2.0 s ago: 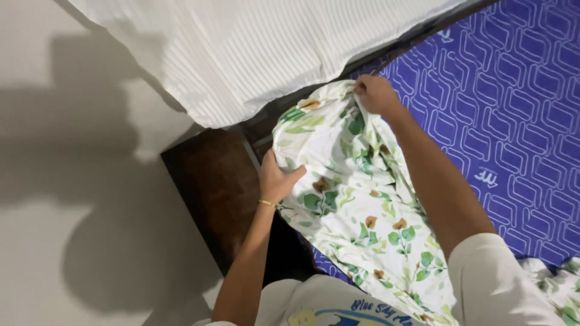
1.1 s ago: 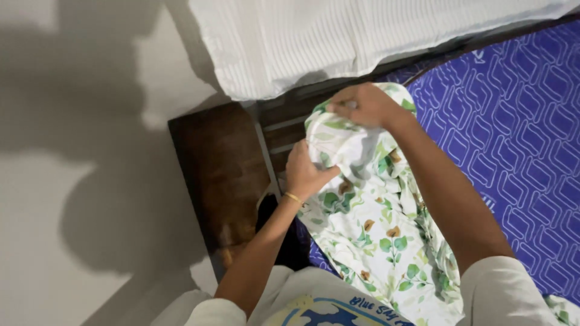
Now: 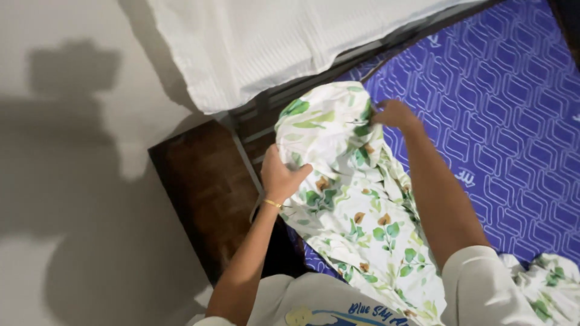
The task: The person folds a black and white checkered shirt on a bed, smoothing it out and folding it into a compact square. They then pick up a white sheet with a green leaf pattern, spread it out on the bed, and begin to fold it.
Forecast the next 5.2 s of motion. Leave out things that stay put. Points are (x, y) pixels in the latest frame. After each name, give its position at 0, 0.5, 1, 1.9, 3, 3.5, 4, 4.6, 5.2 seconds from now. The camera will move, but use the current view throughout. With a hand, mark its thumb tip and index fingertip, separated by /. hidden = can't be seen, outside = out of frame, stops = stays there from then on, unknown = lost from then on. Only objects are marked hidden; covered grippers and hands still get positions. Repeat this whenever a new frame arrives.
white sheet with green leaf pattern: (353, 199) (360, 197) (355, 198) (356, 183) (362, 156) (366, 157) (363, 176) (380, 218) (416, 241)
purple patterned mattress: (498, 136) (501, 135) (496, 140) (486, 104) (452, 57) (470, 63) (500, 90) outside outside
left hand: (312, 167)/(286, 151) (305, 164)/(281, 148) (306, 164)/(281, 149) (313, 179)/(292, 157) (316, 181)/(300, 157) (321, 186)/(306, 166) (298, 170)/(281, 151) (236, 153)/(207, 139) (347, 249)/(348, 245)
right hand: (370, 118)/(376, 109) (363, 107)/(362, 99) (370, 147)/(379, 159) (374, 61)/(375, 65) (356, 80)/(349, 81) (345, 83)/(353, 81) (385, 70)/(382, 64) (381, 196)/(378, 191) (378, 260)/(374, 254)

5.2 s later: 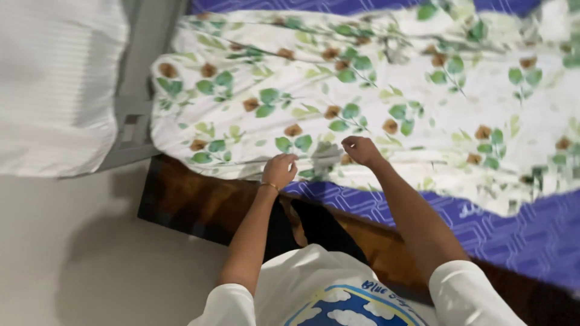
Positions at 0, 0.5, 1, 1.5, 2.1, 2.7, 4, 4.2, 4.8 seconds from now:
white sheet with green leaf pattern: (362, 104) (347, 117) (337, 134) (366, 147) (368, 146) (433, 161) (529, 174) (565, 187) outside
left hand: (294, 165)/(297, 161) (309, 183)/(311, 178) (340, 221)/(338, 219) (398, 231)/(398, 223) (446, 232)/(441, 228) (451, 276)/(446, 267) (563, 291)/(563, 282) outside outside
right hand: (344, 148)/(343, 144) (352, 194)/(350, 192) (381, 190)/(378, 191) (443, 229)/(433, 217) (406, 247)/(407, 239) (502, 237)/(497, 232) (546, 258)/(537, 254) outside (555, 286)/(553, 281)

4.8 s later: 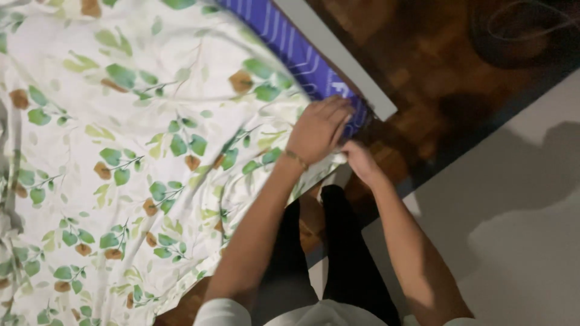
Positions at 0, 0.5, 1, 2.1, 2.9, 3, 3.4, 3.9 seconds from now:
white sheet with green leaf pattern: (136, 158) (174, 148) (183, 122) (195, 121) (200, 131) (202, 130) (202, 130) (196, 125)
purple patterned mattress: (299, 54) (299, 54) outside outside outside outside outside outside
left hand: (346, 118)/(351, 111) (356, 117)/(349, 116) (363, 121)/(353, 118) (367, 127)/(364, 118) (355, 122)/(362, 118) (357, 122)/(361, 118) (353, 120)/(348, 117) (348, 112)/(341, 111)
right hand: (343, 147)/(337, 145) (366, 137)/(367, 121) (368, 134)/(368, 125) (347, 143)/(347, 149) (364, 144)/(361, 138) (370, 141)/(366, 135) (366, 119)/(362, 117) (348, 116)/(347, 111)

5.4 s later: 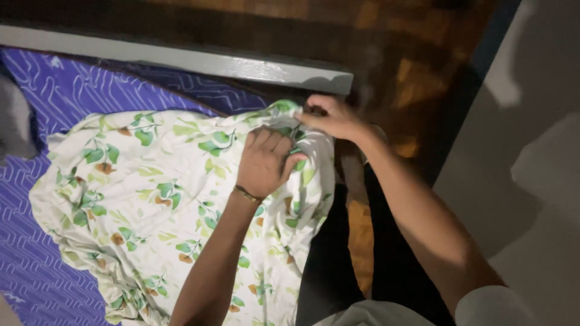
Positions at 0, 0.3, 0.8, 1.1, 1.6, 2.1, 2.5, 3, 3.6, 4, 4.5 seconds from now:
white sheet with green leaf pattern: (177, 213) (171, 221) (161, 233) (151, 240) (158, 229) (158, 215) (161, 214) (163, 207) (169, 202) (165, 212) (171, 217)
purple patterned mattress: (86, 91) (79, 102) (55, 119) (23, 130) (49, 109) (37, 106) (49, 98) (63, 93) (61, 93) (125, 185) (125, 185)
left hand: (308, 157)/(289, 149) (303, 165)/(284, 157) (284, 200)/(266, 190) (280, 210)/(263, 195) (223, 110)/(222, 111) (215, 61)/(205, 44) (253, 96)/(253, 90) (268, 95)/(261, 87) (258, 59)/(258, 67) (255, 94)/(255, 88) (231, 104)/(226, 100)
right hand: (302, 117)/(306, 113) (281, 98)/(291, 100) (285, 124)/(285, 120) (283, 127)/(283, 123) (291, 111)/(290, 103) (300, 97)/(299, 108) (303, 96)/(298, 101) (302, 95)/(303, 89) (325, 104)/(321, 101) (329, 100)/(335, 96) (319, 119)/(327, 121)

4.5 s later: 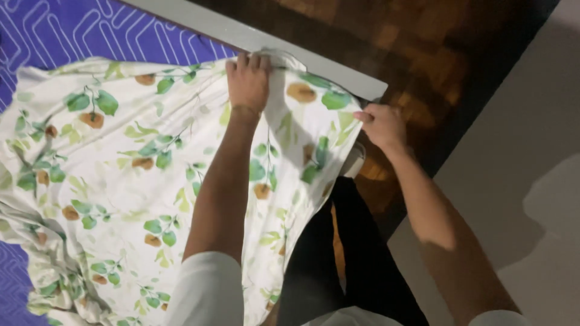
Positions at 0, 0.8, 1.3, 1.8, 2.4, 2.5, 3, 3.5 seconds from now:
white sheet with green leaf pattern: (172, 181) (172, 230) (190, 241) (191, 236) (173, 235) (172, 243) (160, 301) (165, 312)
left hand: (269, 75)/(265, 69) (246, 166)/(238, 170) (237, 222)/(222, 217) (186, 227)/(187, 225) (165, 224)/(170, 223) (154, 226)/(161, 222) (188, 308)/(191, 303) outside
right hand: (357, 115)/(363, 120) (276, 161)/(271, 151) (247, 179)/(250, 175) (237, 148)/(237, 145) (209, 173)/(206, 161) (178, 203)/(175, 194) (179, 303)/(181, 298) (191, 321)/(189, 320)

